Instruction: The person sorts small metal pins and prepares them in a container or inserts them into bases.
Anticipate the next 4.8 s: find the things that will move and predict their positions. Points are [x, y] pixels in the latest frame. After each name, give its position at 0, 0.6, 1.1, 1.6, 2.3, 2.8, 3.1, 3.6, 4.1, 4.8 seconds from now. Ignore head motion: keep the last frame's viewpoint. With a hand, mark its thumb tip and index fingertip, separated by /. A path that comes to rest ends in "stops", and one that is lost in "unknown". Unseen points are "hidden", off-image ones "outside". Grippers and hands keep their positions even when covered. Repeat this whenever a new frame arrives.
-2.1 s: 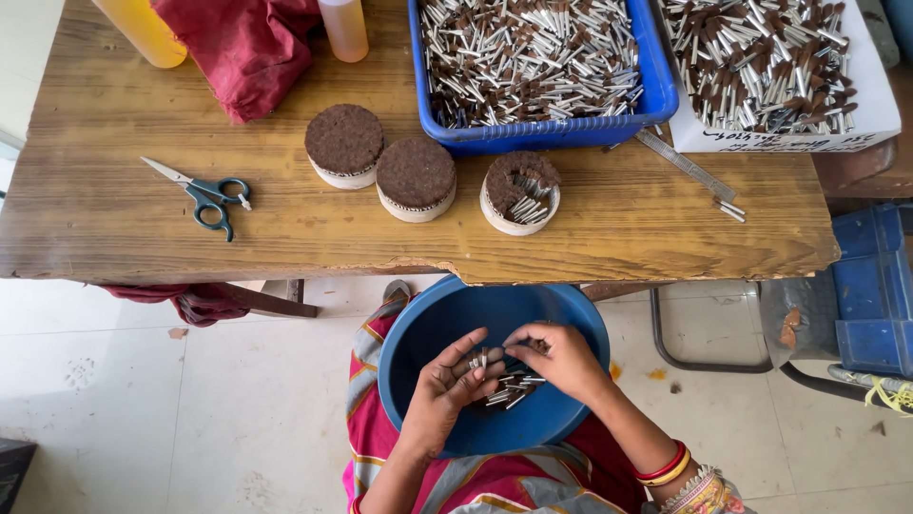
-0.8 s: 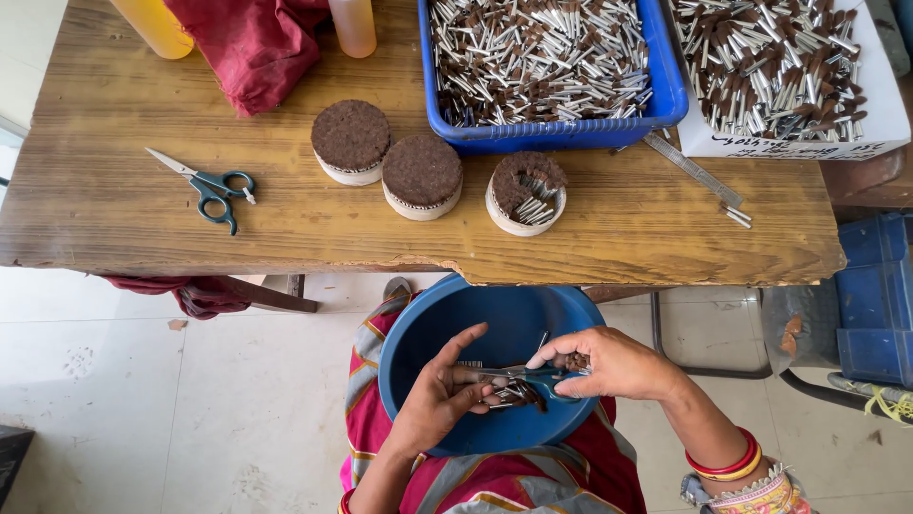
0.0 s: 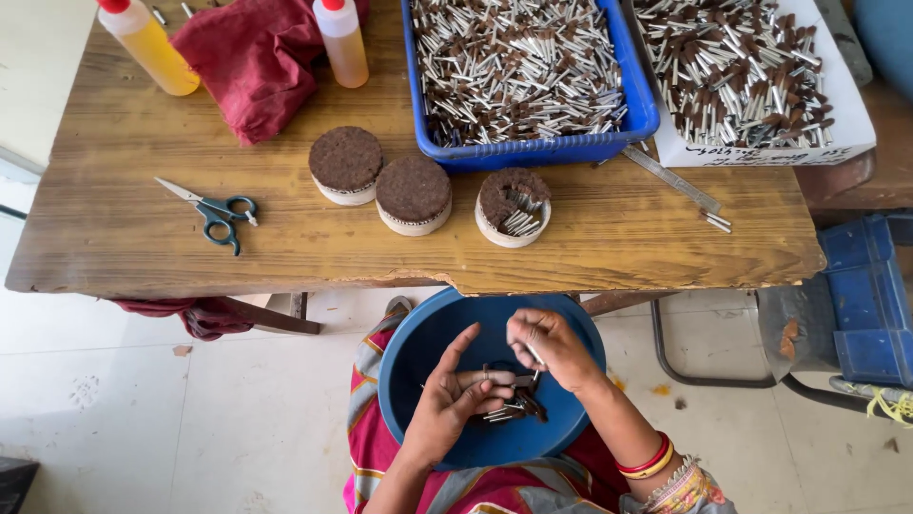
large clump of brown-bristled metal pins: [496, 203] [496, 203] [496, 203] [496, 203] [493, 218] [491, 304] [480, 327] [469, 352] [481, 398] [472, 389]
left hand: [487, 386]/[473, 329] [480, 377]/[462, 325] [480, 378]/[464, 327] [488, 341]/[478, 304] [475, 246]/[450, 213] [513, 298]/[469, 213] [498, 352]/[485, 304] [487, 358]/[447, 305] [495, 411]/[456, 341] [497, 390]/[478, 355]
right hand: [514, 320]/[522, 344] [479, 368]/[478, 368] [481, 348]/[480, 349] [477, 92]/[522, 28] [471, 214]/[498, 203] [474, 304]/[496, 299] [494, 374]/[465, 351] [509, 339]/[478, 329] [491, 388]/[480, 374] [476, 413]/[489, 382]

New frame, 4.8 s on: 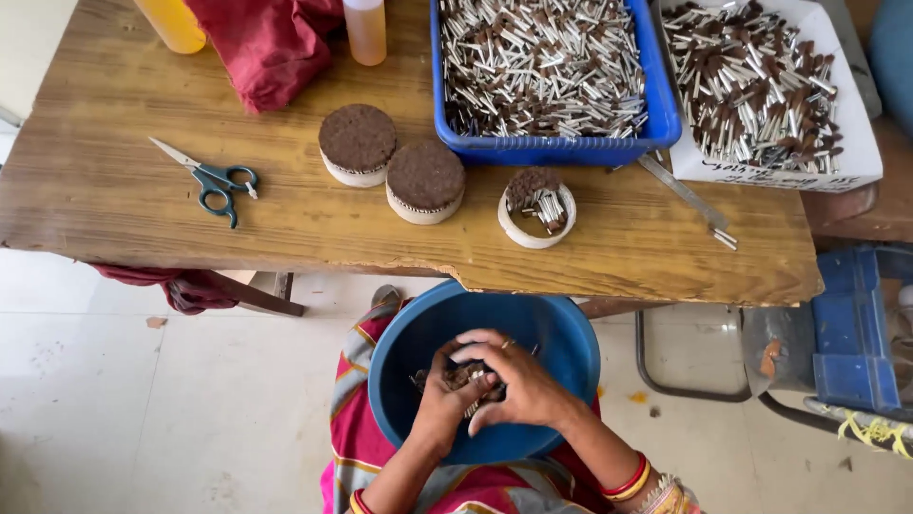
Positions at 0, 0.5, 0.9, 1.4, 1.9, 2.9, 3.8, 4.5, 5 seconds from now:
left hand: [491, 378]/[473, 342] [492, 384]/[465, 324] [492, 380]/[463, 321] [486, 377]/[464, 323] [487, 375]/[465, 321] [480, 377]/[469, 324] [478, 372]/[472, 326] stops
right hand: [472, 401]/[486, 371] [497, 369]/[488, 352] [508, 345]/[503, 347] [487, 368]/[483, 360] [486, 364]/[486, 365] [504, 339]/[498, 342] [474, 353]/[473, 353] [477, 348]/[469, 350] [638, 245]/[659, 221]

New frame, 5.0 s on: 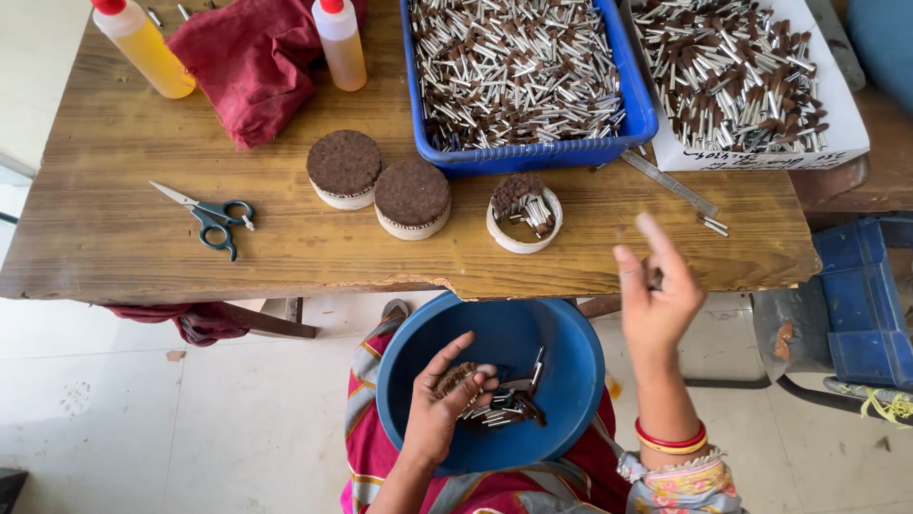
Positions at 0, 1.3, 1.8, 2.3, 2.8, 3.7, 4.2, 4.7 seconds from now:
left hand: [477, 378]/[469, 338] [476, 380]/[472, 346] [478, 385]/[476, 356] [476, 386]/[475, 357] [489, 378]/[491, 353] [492, 385]/[474, 331] [491, 385]/[473, 328] [478, 369]/[471, 339]
right hand: [624, 247]/[643, 222] [536, 337]/[534, 352] [549, 406]/[551, 409] [556, 394]/[553, 390] [527, 284]/[529, 281] [512, 345]/[506, 349] [507, 342]/[498, 351] [515, 321]/[511, 338]

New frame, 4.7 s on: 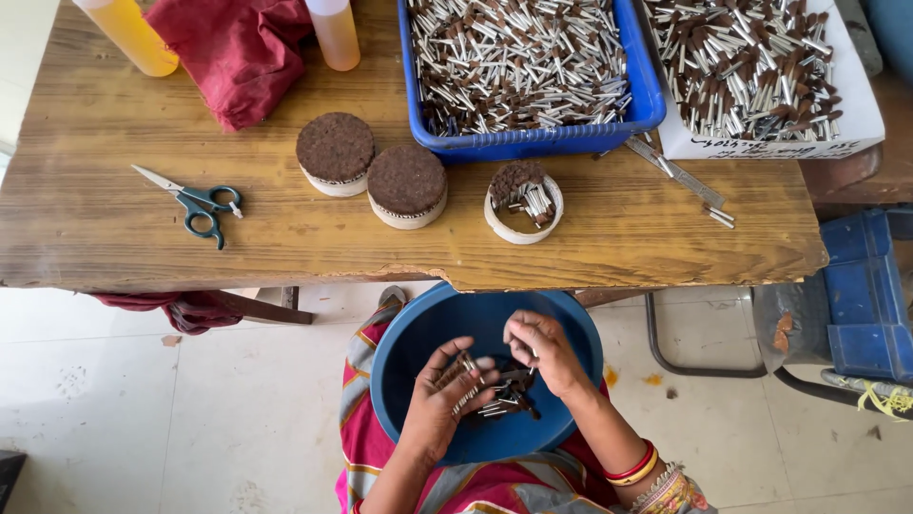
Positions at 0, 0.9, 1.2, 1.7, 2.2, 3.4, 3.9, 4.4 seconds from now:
large clump of brown-bristled metal pins: [459, 383] [458, 380] [449, 380] [457, 373] [454, 379] [456, 380] [453, 381] [435, 383]
left hand: [475, 374]/[469, 342] [477, 381]/[469, 334] [466, 376]/[466, 344] [479, 375]/[461, 322] [480, 380]/[462, 324] [481, 382]/[466, 329] [479, 384]/[466, 329] [449, 370]/[447, 343]
right hand: [515, 323]/[510, 341] [494, 341]/[492, 349] [525, 63]/[546, 21] [492, 347]/[489, 348] [485, 349]/[478, 350] [490, 349]/[488, 356] [481, 354]/[473, 361] [498, 363]/[511, 379]

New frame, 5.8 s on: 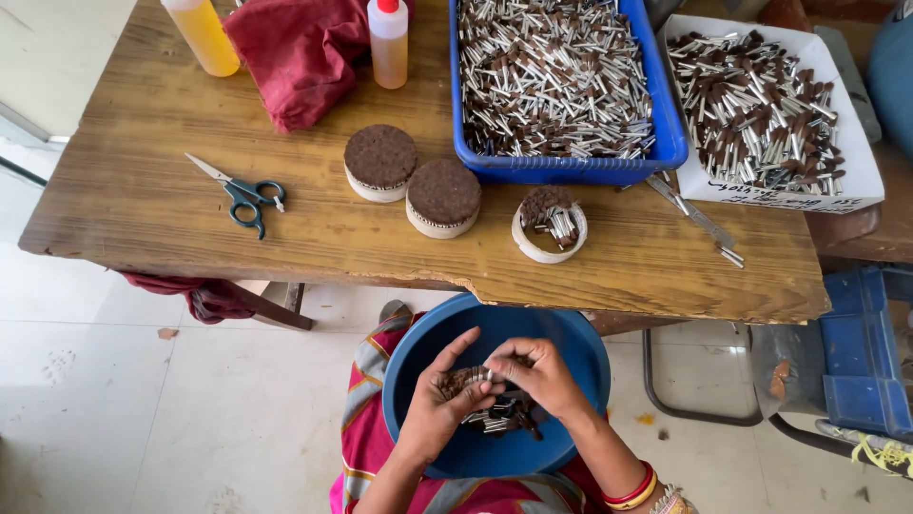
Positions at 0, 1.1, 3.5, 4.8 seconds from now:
right hand: [500, 354]/[496, 361] [494, 339]/[491, 343] [474, 437]/[451, 385] [522, 372]/[535, 390]

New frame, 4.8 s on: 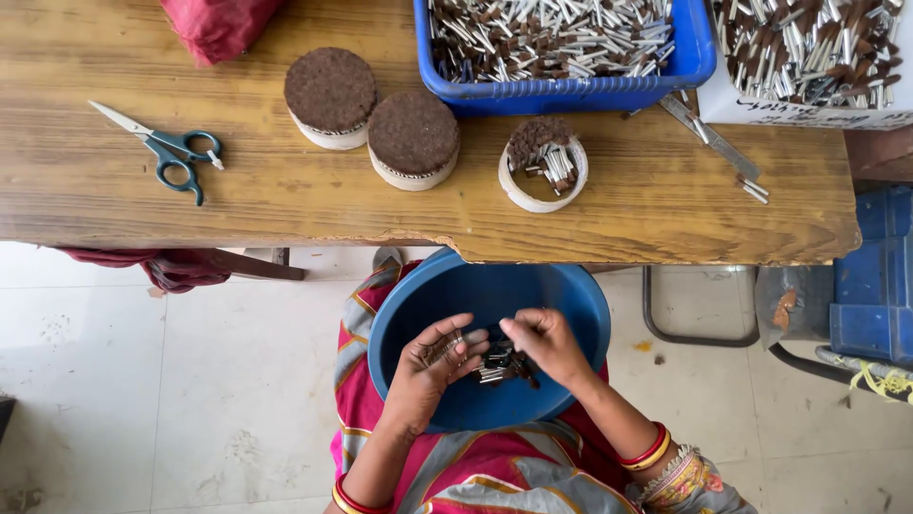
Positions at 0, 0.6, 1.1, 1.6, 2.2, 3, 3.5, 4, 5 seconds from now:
teal-handled scissors: [501, 351] [493, 367] [518, 361] [514, 362] [514, 383] stops
large clump of brown-bristled metal pins: [442, 348] [449, 357] [442, 356] [445, 362] [468, 359] [463, 364] [448, 357] [445, 348] [461, 355]
left hand: [463, 348]/[467, 318] [454, 340]/[463, 316] [461, 358]/[458, 305] [472, 373]/[470, 306] [487, 366]/[475, 305] [493, 372]/[481, 309] [462, 342]/[463, 319] [464, 343]/[461, 304] [483, 362]/[467, 294]
right hand: [509, 324]/[523, 342] [507, 369]/[497, 347] [552, 383]/[532, 340] [542, 382]/[518, 349] [517, 325]/[509, 333] [484, 346]/[477, 347] [495, 342]/[481, 339] [530, 256]/[524, 241] [488, 320]/[482, 329]

